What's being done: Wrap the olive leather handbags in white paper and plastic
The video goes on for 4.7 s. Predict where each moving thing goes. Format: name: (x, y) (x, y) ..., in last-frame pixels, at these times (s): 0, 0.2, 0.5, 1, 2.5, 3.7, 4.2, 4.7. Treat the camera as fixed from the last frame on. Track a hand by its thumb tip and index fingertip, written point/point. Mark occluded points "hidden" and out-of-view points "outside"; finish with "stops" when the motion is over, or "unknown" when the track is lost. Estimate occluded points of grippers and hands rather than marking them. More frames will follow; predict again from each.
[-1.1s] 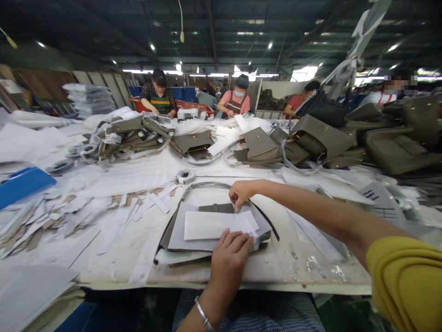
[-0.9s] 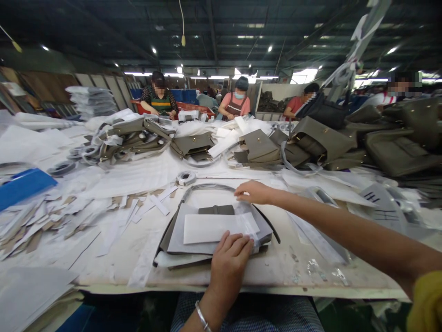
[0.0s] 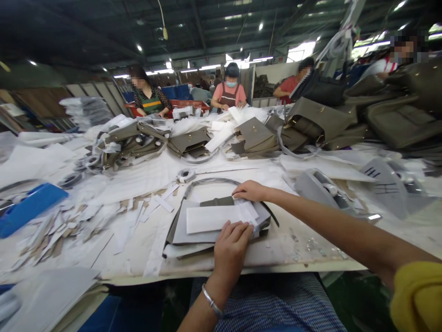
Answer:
olive handbag with white wrapping: (215, 222) (214, 222) (224, 216) (227, 214) hidden (235, 210) (238, 211) (240, 212)
thin white tissue band: hidden hidden hidden hidden hidden (247, 260) (215, 190) (211, 187)
left hand: (247, 235)/(254, 227) (245, 236)/(251, 225) (219, 239)/(226, 219) (209, 236)/(218, 222) unknown
right hand: (234, 196)/(234, 197) (246, 217)/(238, 207) (262, 224)/(246, 214) (261, 235)/(255, 230) (290, 212)/(286, 211) (241, 241)/(242, 246) (202, 195)/(209, 193) (210, 197)/(209, 195)

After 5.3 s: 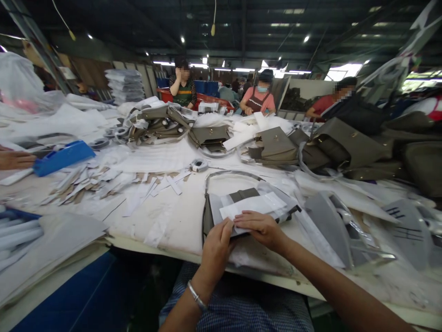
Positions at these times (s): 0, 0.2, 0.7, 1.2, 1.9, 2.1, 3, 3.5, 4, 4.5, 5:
thin white tissue band: (231, 218) (235, 226) (235, 226) (233, 228) (233, 229) (235, 231) (242, 268) (246, 265) (245, 267) stops
left hand: (231, 235)/(234, 220) (228, 234)/(237, 218) (227, 234)/(238, 221) (228, 235)/(237, 222) (229, 236)/(237, 223) (229, 235)/(238, 223) (228, 236)/(238, 221) (229, 237)/(238, 221) (237, 244)/(239, 221) (228, 235)/(238, 224) unknown
right hand: (246, 226)/(234, 225) (248, 237)/(237, 235) (228, 198)/(229, 197) (225, 199)/(219, 197) (230, 209)/(224, 206) (244, 236)/(236, 222) (251, 282)/(244, 279) (249, 257)/(242, 243) (245, 239)/(237, 235) (252, 278)/(240, 260) (255, 272)/(240, 269)

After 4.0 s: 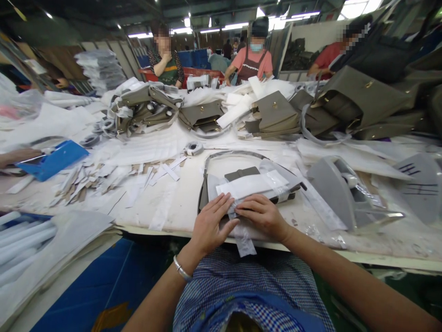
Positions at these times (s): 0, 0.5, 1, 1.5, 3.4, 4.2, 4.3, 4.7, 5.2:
thin white tissue band: (244, 241) (243, 242) (243, 243) (240, 221) (231, 200) stops
left hand: (236, 221)/(235, 199) (226, 213)/(235, 202) unknown
right hand: (243, 215)/(235, 212) (253, 248)/(240, 234) (255, 244)/(239, 242) (247, 218)/(238, 221) unknown

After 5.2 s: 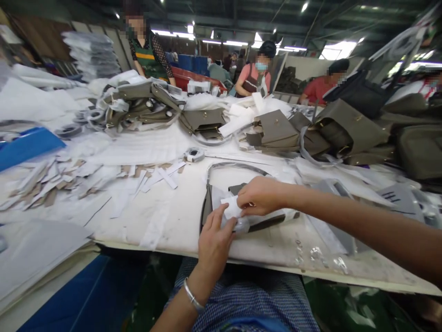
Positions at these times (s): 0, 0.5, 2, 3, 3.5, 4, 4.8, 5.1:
olive handbag with white wrapping: (247, 208) (246, 207) (247, 206) (253, 198) (245, 200) (260, 199) (292, 220) (280, 213)
coiled strap wrapped in white: (194, 155) (194, 155) (194, 155) (194, 155) (195, 154) (223, 135) (260, 157) (255, 140)
left hand: (229, 230)/(236, 221) (234, 230)/(239, 223) (230, 230)/(240, 219) (215, 201)/(217, 182) (201, 159)/(199, 154) (233, 139)/(224, 145) (316, 143)/(285, 155) (311, 129)/(270, 133)
right hand: (243, 214)/(248, 210) (233, 211)/(232, 204) (220, 188)/(229, 195) (288, 164)/(287, 161) (291, 173)/(293, 161) (301, 176)/(286, 167) (327, 147)/(314, 149) (373, 228)/(339, 219)

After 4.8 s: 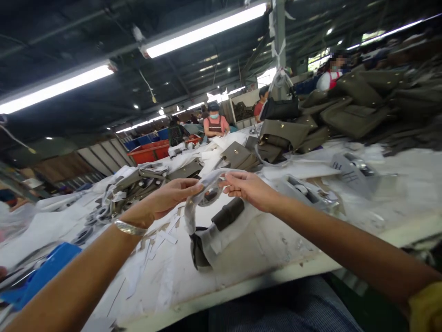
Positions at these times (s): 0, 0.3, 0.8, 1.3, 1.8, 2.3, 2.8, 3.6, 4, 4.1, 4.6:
olive handbag with white wrapping: (220, 228) (223, 226) (223, 228) (223, 229) (222, 229) (217, 238) (214, 244) stops
coiled strap wrapped in white: (209, 194) (208, 183) (213, 186) (213, 188) (212, 190) (213, 199) (211, 196) (208, 202) (210, 209) (210, 209) (211, 213)
small white and brown cardboard strip: hidden hidden (331, 189) (338, 194) (306, 174) (220, 203) (215, 201) (219, 197) (219, 195) (216, 193) (216, 192)
left hand: (204, 186)/(209, 192) (204, 179)/(204, 180) (209, 184)/(201, 178) unknown
right hand: (226, 178)/(222, 181) (269, 209)/(263, 212) (339, 203)/(351, 207) (346, 207)/(350, 207) (313, 182)/(310, 187) (224, 206)/(223, 212) (213, 200)/(215, 211) (217, 187)/(211, 194) (221, 198)/(217, 199) (221, 197)/(216, 199) (220, 193)/(225, 209)

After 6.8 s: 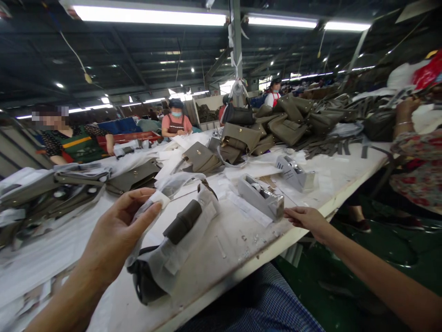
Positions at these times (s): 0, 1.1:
olive handbag with white wrapping: (174, 242) (165, 258)
coiled strap wrapped in white: (148, 214) (163, 216)
small white and brown cardboard strip: (156, 201) (172, 207)
left hand: (162, 204)/(155, 194) (170, 219)/(167, 206)
right hand: (282, 209)/(284, 214) (174, 208)/(179, 223)

